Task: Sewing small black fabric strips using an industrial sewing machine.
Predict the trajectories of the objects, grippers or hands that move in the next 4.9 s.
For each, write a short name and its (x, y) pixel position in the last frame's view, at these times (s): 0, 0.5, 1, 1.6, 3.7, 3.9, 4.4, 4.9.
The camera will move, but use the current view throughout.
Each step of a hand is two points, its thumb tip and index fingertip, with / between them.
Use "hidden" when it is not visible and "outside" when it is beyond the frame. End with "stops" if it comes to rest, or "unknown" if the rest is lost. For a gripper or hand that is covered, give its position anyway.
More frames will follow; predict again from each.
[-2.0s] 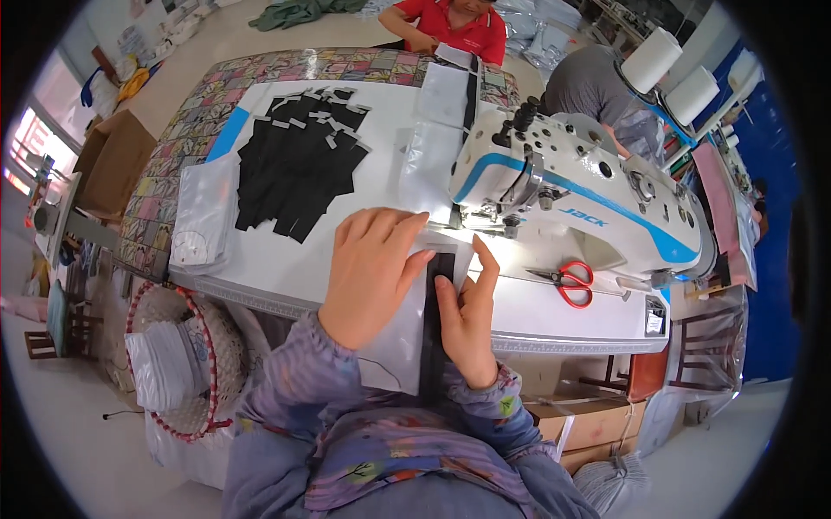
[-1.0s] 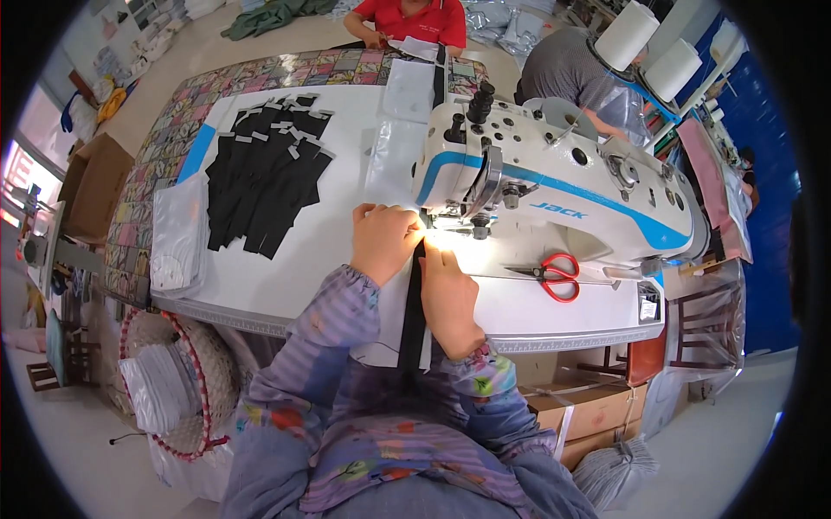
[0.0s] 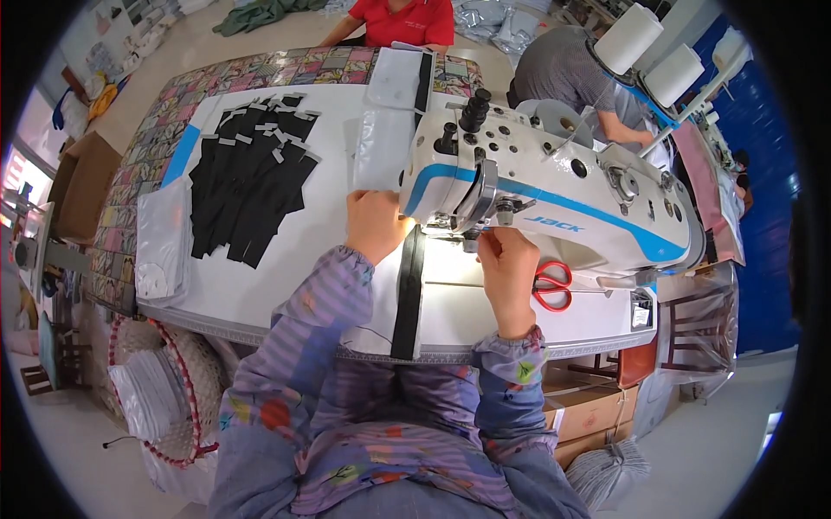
black fabric strip: (409, 293) (410, 300) (425, 297) (413, 264) (409, 218) (408, 212) (410, 161) (412, 149)
clear plastic pouch: (383, 298) (383, 305) (383, 291) (381, 289) (380, 176) (380, 171) (368, 169) (380, 167)
left hand: (412, 217)/(403, 216) (411, 226)/(400, 227) (398, 286)/(418, 265) (406, 274)/(404, 268) (394, 245)/(411, 238) (396, 236)/(410, 232) (393, 237)/(403, 224) (281, 217)/(271, 218)
right hand: (475, 240)/(484, 237) (473, 240)/(477, 238) (423, 317)/(438, 289) (412, 306)/(410, 287) (465, 246)/(466, 235) (477, 237)/(482, 231) (390, 373)/(379, 351) (382, 343)/(372, 334)

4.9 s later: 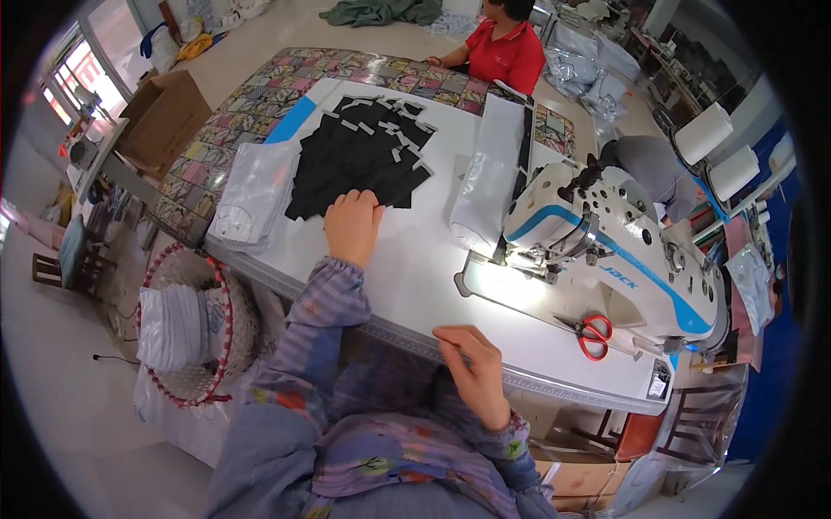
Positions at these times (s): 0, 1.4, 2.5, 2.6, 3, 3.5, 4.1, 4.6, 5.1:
black fabric strip: hidden (466, 334) (471, 326) (470, 327) (470, 321) (474, 310) (472, 314) (499, 274) (490, 302)
clear plastic pouch: (255, 195) (429, 319) (443, 324) (443, 324) (446, 317) (449, 308) (447, 309) (458, 296) (455, 284)
left hand: (380, 208)/(372, 207) (439, 329)/(449, 308) (488, 260)/(485, 259) (486, 260)/(483, 259) (489, 253)/(486, 252) (490, 240)/(487, 238) (490, 249)/(484, 245) (483, 298)/(490, 292) (471, 313)/(486, 300)
right hand: (448, 344)/(442, 334) (468, 301)/(481, 311) (481, 295)/(494, 277) (480, 296)/(493, 279) (482, 290)/(498, 272) (550, 276)/(553, 277) (489, 308)/(509, 294) (497, 319)/(502, 310) (471, 345)/(477, 332)

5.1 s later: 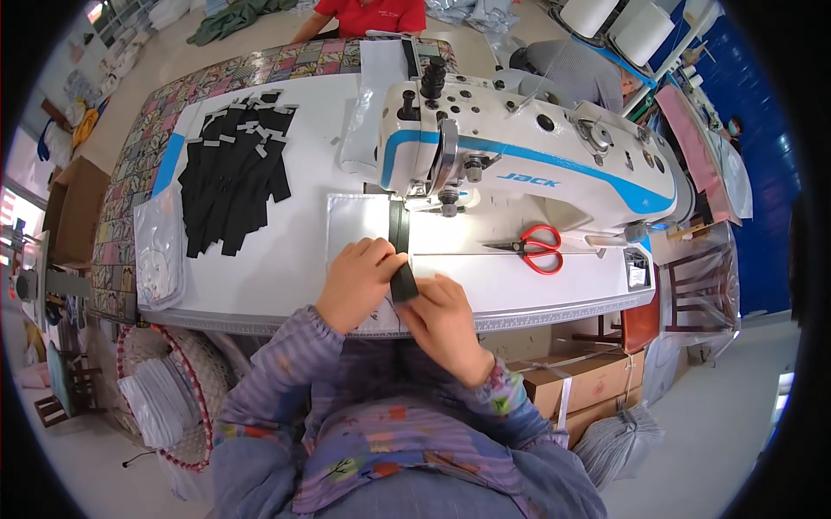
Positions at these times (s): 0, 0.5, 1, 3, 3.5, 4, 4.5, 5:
black fabric strip: (400, 259) (404, 241) (399, 224) (390, 127) (390, 127) (390, 127) (390, 127) hidden
clear plastic pouch: (364, 253) (362, 224) (359, 199) (360, 154) stops
black fabric strip: hidden hidden hidden hidden (273, 159) (309, 210) (343, 285) (370, 306)
left hand: (392, 275)/(402, 256) (397, 257)/(405, 238) (388, 247)/(402, 228) (333, 195)/(330, 187) (293, 174)/(289, 172) (321, 268)/(318, 249) (386, 352)/(396, 328) (224, 272)/(215, 269)
right hand: (406, 308)/(405, 293) (403, 310)/(405, 286) (411, 289)/(411, 271) unknown

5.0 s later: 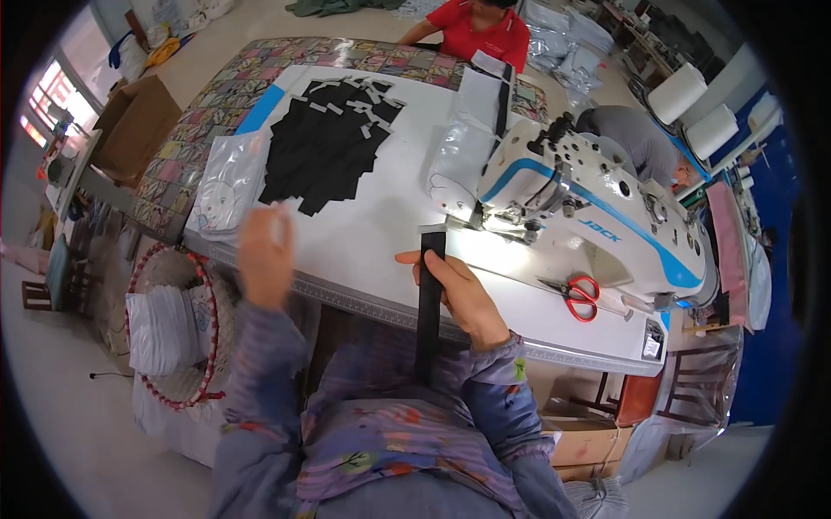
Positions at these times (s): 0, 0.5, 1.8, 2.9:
black fabric strip: (430, 301) (435, 314) (453, 319) (456, 286)
clear plastic pouch with cartoon print: (230, 183) (230, 174) (424, 313) (434, 284)
left hand: (295, 227)/(286, 221) (233, 205)/(226, 197) (462, 259)/(456, 255) (467, 217)/(461, 219)
right hand: (423, 257)/(405, 258) (438, 269)/(426, 268) (463, 279)/(485, 285) (513, 243)/(519, 243)

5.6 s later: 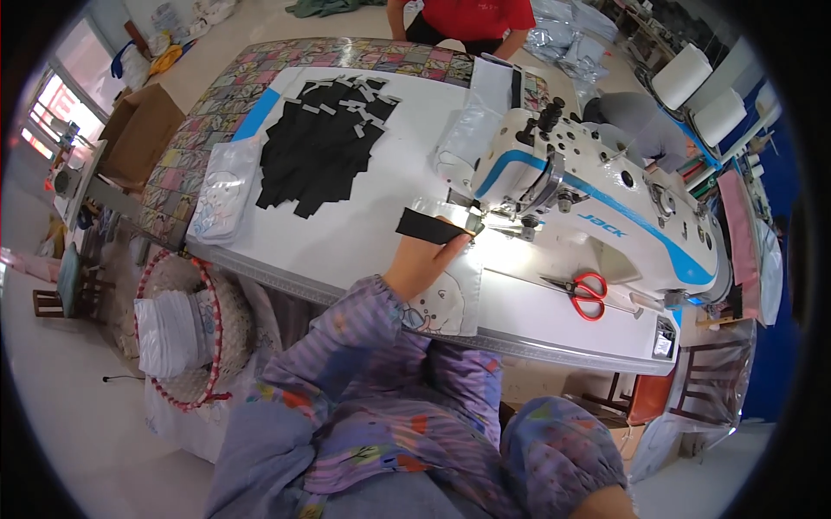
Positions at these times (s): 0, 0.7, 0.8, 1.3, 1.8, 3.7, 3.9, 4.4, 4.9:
black fabric strip: (439, 230) (448, 247) (445, 255) (447, 260) (448, 269) (470, 239) (468, 236) (474, 221) (474, 220)
clear plastic pouch with cartoon print: (444, 283) (435, 264) (434, 265) (442, 251) (440, 252) (446, 198) (444, 197) (452, 166) (452, 166)
left hand: (464, 242)/(459, 235) (447, 254)/(452, 248) (448, 262)/(455, 259) (447, 266)/(455, 261) (449, 276)/(451, 275) (452, 262)/(467, 250) (447, 263)/(466, 254) (455, 239)/(470, 233) (453, 232)/(466, 228)

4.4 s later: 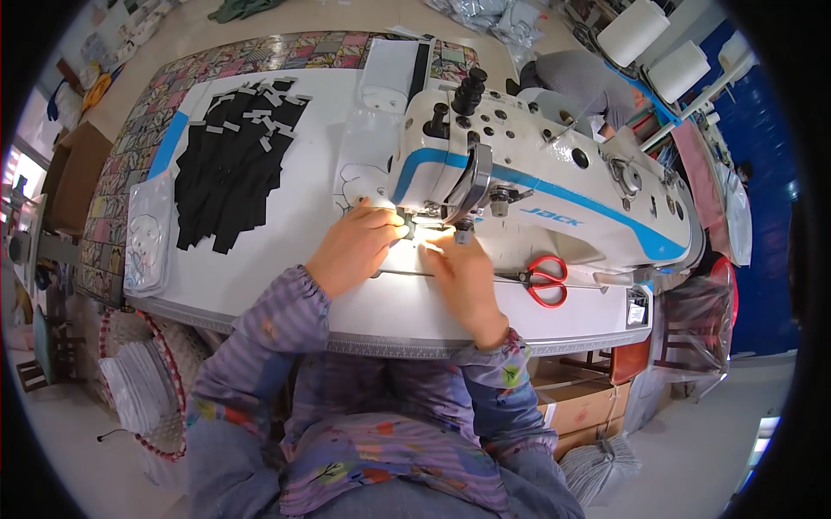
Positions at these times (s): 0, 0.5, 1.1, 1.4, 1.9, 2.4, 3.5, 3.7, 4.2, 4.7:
black fabric strip: hidden hidden (213, 178) (208, 167) (334, 281) (355, 301) (390, 324) (395, 319) (396, 304) (401, 286)
clear plastic pouch with cartoon print: (148, 236) (148, 236) (148, 236) (148, 236) (148, 236) (152, 231) (350, 331) (363, 326) (371, 307) (373, 292)
left hand: (387, 244)/(403, 235) (384, 236)/(398, 229) (237, 180)/(225, 172) (226, 167)/(221, 164) (295, 286)/(297, 280) (165, 245)/(158, 233) (383, 259)/(377, 256) (399, 243)/(395, 242) (400, 225)/(392, 226) (401, 209)/(396, 208)
right hand: (432, 254)/(425, 239) (466, 227)/(474, 231) (456, 284)/(452, 286) (402, 301)/(402, 299) (332, 246)/(321, 239) (350, 266)/(351, 276) (392, 290)/(414, 284) (400, 282)/(414, 259) (401, 262)/(412, 238) (463, 233)/(469, 233)

